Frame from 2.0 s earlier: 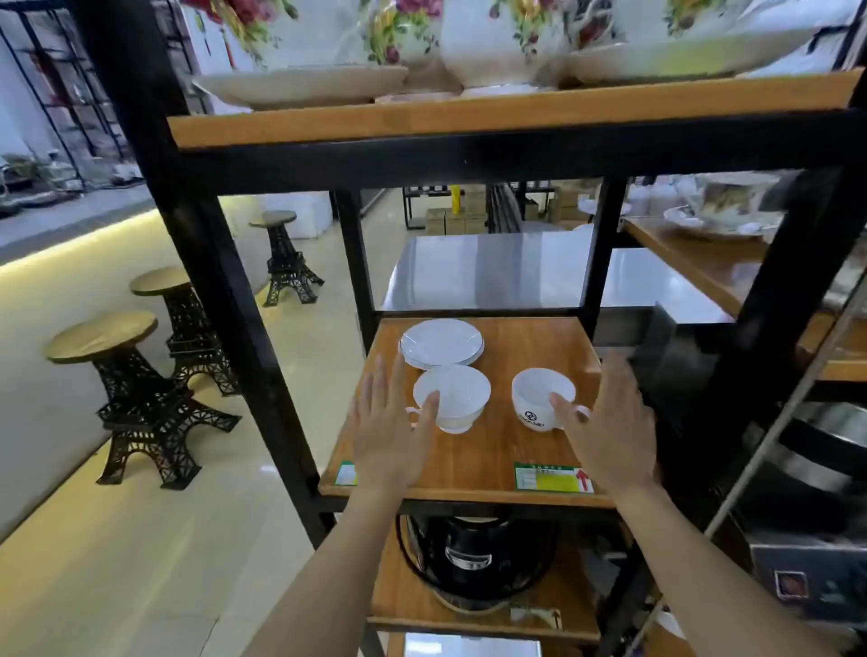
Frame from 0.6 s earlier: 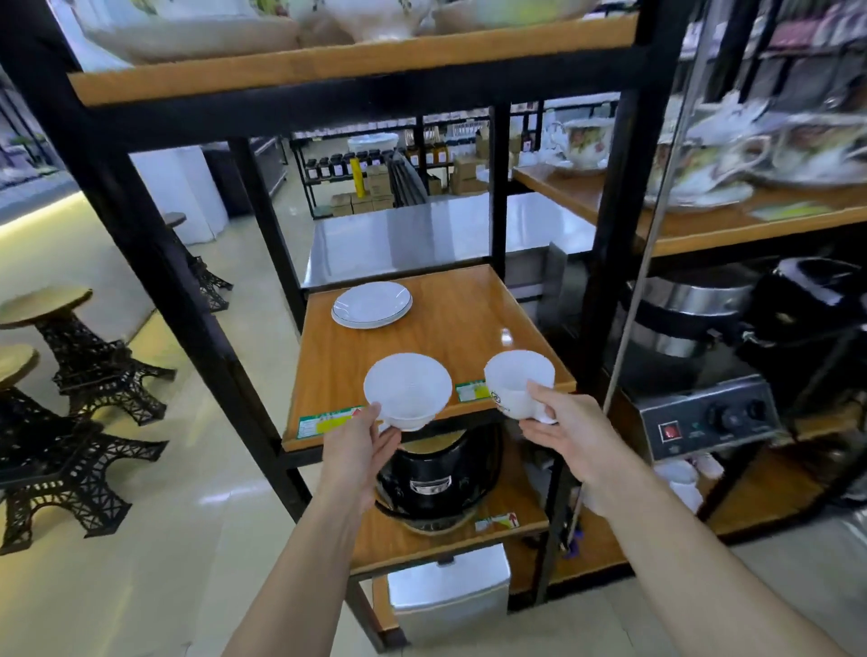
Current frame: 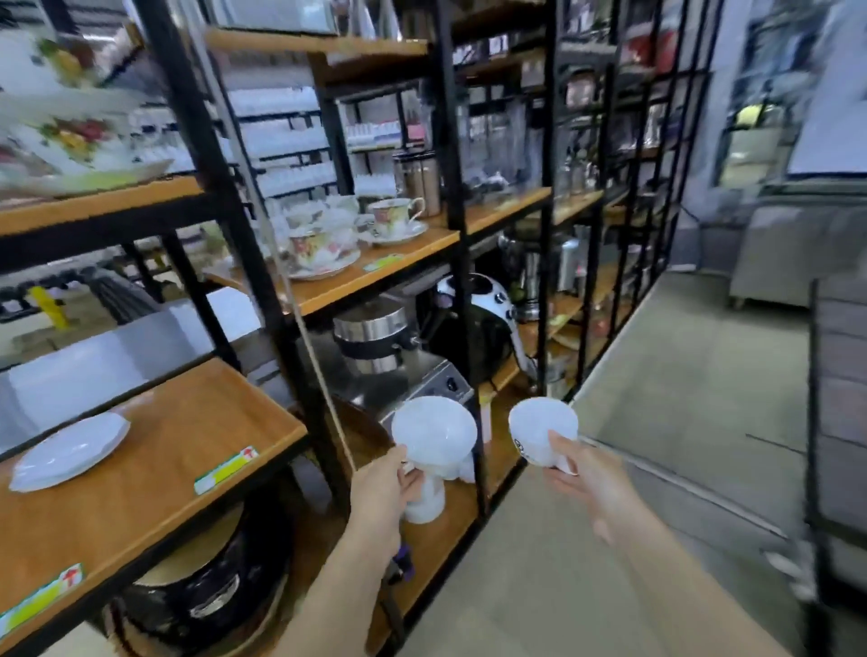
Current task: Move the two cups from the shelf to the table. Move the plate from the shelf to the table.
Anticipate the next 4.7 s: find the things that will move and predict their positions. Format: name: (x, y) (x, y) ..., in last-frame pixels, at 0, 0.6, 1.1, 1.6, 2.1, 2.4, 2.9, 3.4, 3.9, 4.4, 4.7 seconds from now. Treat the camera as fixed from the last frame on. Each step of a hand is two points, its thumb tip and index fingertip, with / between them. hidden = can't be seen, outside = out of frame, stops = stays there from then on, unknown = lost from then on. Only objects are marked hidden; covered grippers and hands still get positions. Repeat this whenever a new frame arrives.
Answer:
wide white cup: (433, 435) outside outside outside outside stops
small white cup with logo: (543, 429) outside outside outside outside outside outside stops
left hand: (409, 448)/(405, 456) outside outside outside outside outside outside (787, 416)/(718, 370) (391, 473)/(323, 443) (132, 489)/(48, 491) (90, 471)/(24, 472)
right hand: (543, 434)/(547, 447) outside outside outside outside outside outside outside (471, 415)/(477, 347) (201, 442)/(215, 376) (152, 421)/(174, 367)

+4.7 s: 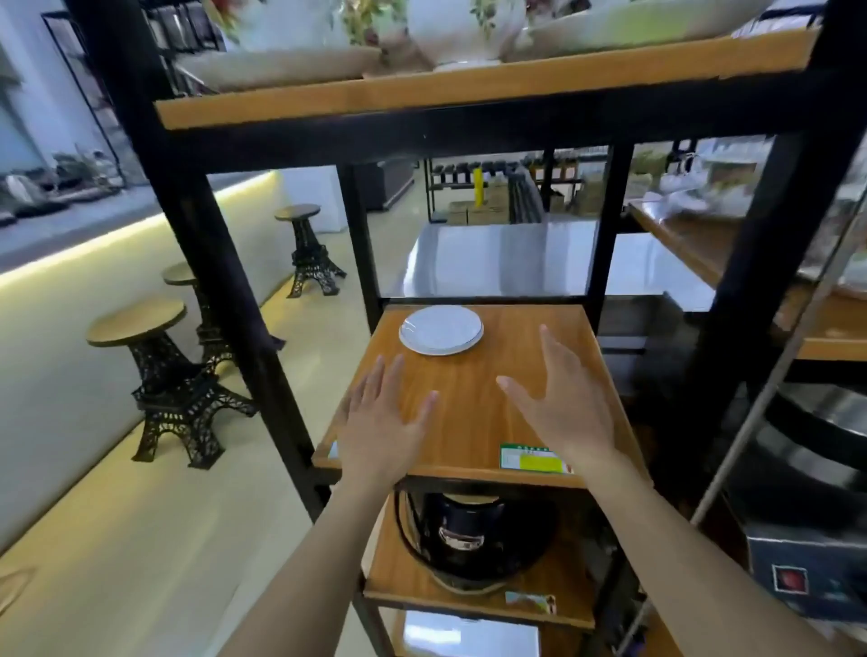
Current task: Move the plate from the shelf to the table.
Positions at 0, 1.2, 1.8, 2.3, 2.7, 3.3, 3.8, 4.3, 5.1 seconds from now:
white saucer with dark rim: (440, 326) (442, 336) (463, 397) (561, 551) outside hidden hidden hidden hidden
plain white saucer: (442, 337) (440, 346) (463, 411) (560, 577) hidden hidden hidden hidden hidden
left hand: (432, 385)/(396, 348) (422, 331)/(411, 334) (442, 387)/(417, 371) (540, 541)/(501, 493) outside unknown
right hand: (499, 370)/(547, 318) (452, 346)/(480, 330) (478, 388)/(509, 360) (595, 542)/(635, 493) unknown

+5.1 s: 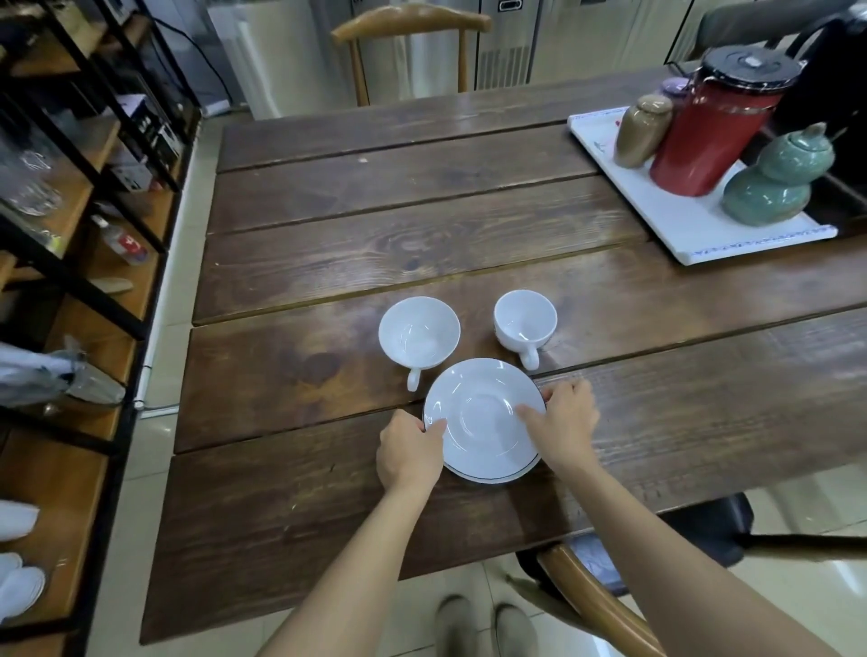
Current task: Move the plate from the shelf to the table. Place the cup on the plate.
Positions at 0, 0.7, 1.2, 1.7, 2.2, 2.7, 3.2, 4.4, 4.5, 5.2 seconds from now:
small white cup with logo: (524, 321) (524, 321) (524, 321) (524, 321) (524, 321) (532, 314) (664, 316) (671, 350) stops
white saucer with dark rim: (484, 417) (645, 397) (665, 365) stops
left hand: (436, 413)/(423, 430) (601, 370)/(602, 367) (675, 354)/(602, 341) (551, 303)/(549, 304) (532, 355)/(487, 293) (551, 346)/(520, 293) (674, 355)/(641, 295) (536, 320)/(506, 265) (489, 319)/(445, 256) (419, 368)/(396, 319)
right hand: (519, 403)/(539, 400) (677, 373)/(693, 369) (695, 349)/(699, 343) (669, 320)/(671, 307) (550, 347)/(555, 275) (523, 344)/(525, 290) (656, 344)/(662, 290) (603, 322)/(590, 275) (548, 338)/(541, 279) (432, 360)/(425, 308)

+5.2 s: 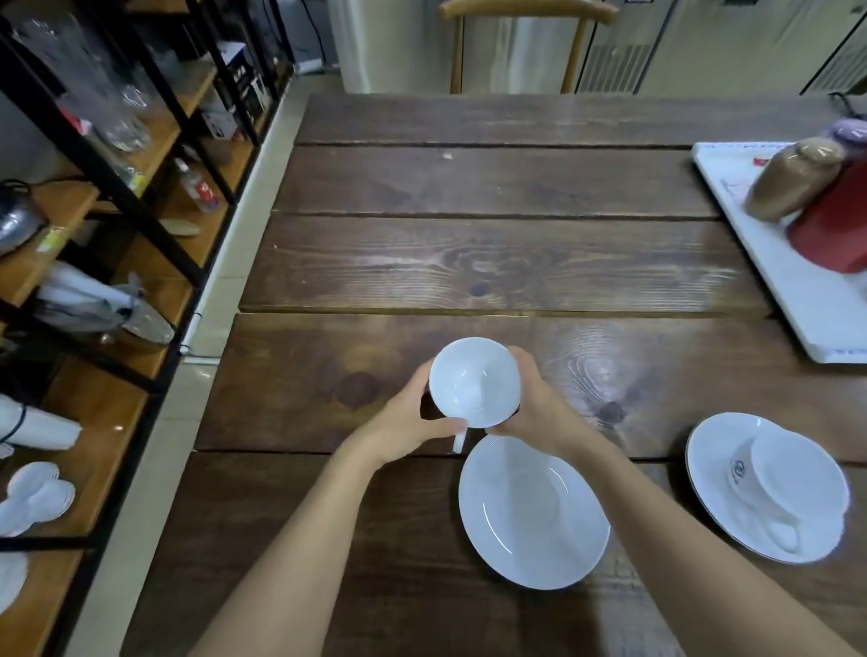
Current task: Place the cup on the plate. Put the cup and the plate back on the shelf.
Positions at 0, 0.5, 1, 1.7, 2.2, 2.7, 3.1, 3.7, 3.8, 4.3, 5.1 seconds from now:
wide white cup: (474, 382) (510, 424) (533, 484) (536, 486) (528, 484) (388, 616) outside hidden hidden hidden hidden
plain white saucer: (534, 509) (534, 509) (534, 509) (532, 511) (523, 509) (398, 633) outside hidden hidden hidden hidden
left hand: (467, 425)/(452, 357) (505, 471)/(477, 400) (549, 552)/(499, 456) (499, 465)/(460, 462) (498, 498)/(470, 477) outside/(305, 646) outside unknown
right hand: (484, 420)/(488, 356) (518, 472)/(528, 385) (553, 538)/(547, 437) (593, 450)/(585, 464) (561, 470)/(573, 467) (419, 580)/(444, 545) outside unknown

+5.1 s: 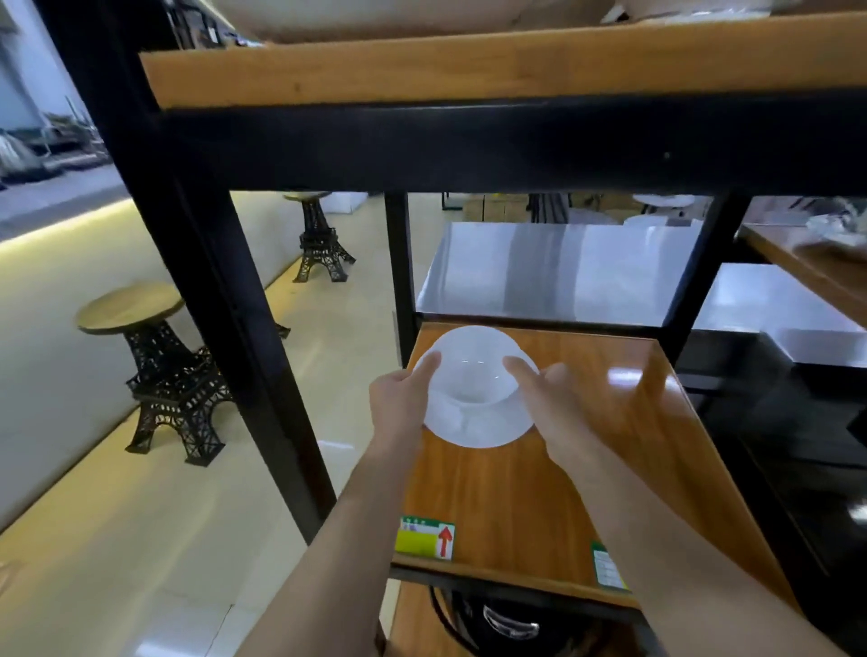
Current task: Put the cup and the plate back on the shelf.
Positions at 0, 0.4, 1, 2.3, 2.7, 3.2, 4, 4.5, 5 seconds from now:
wide white cup: (474, 368) (449, 377) (453, 382) hidden hidden hidden hidden hidden hidden
plain white saucer: (477, 394) (452, 400) (452, 403) hidden hidden hidden hidden hidden hidden
left hand: (439, 349)/(437, 380) (419, 361)/(407, 393) (419, 359)/(380, 388) unknown
right hand: (505, 356)/(522, 365) (475, 370)/(491, 382) (491, 357)/(530, 369) unknown

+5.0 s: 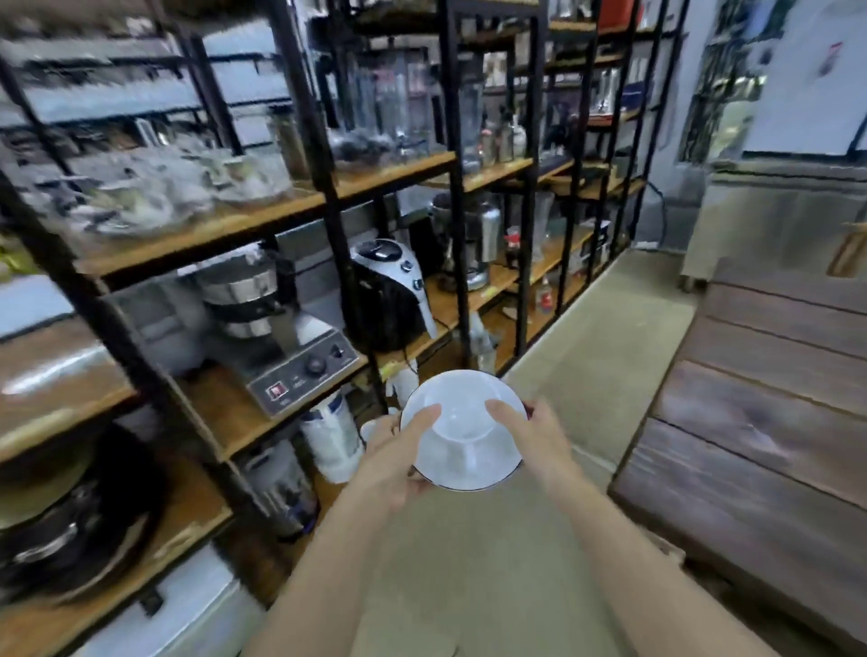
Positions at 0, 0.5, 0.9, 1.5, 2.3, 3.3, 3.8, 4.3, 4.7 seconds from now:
small white cup with logo: (462, 410) (156, 440) (19, 414) outside (2, 359) outside stops
white saucer with dark rim: (463, 435) (168, 463) (37, 429) outside (7, 370) stops
left hand: (444, 400)/(429, 413) (114, 446)/(121, 461) outside outside outside outside outside outside outside
right hand: (486, 398)/(503, 404) (172, 418)/(213, 407) (43, 392)/(82, 389) outside/(0, 360) (18, 340)/(48, 356) (8, 358)/(22, 331) (17, 328)/(11, 310) outside outside

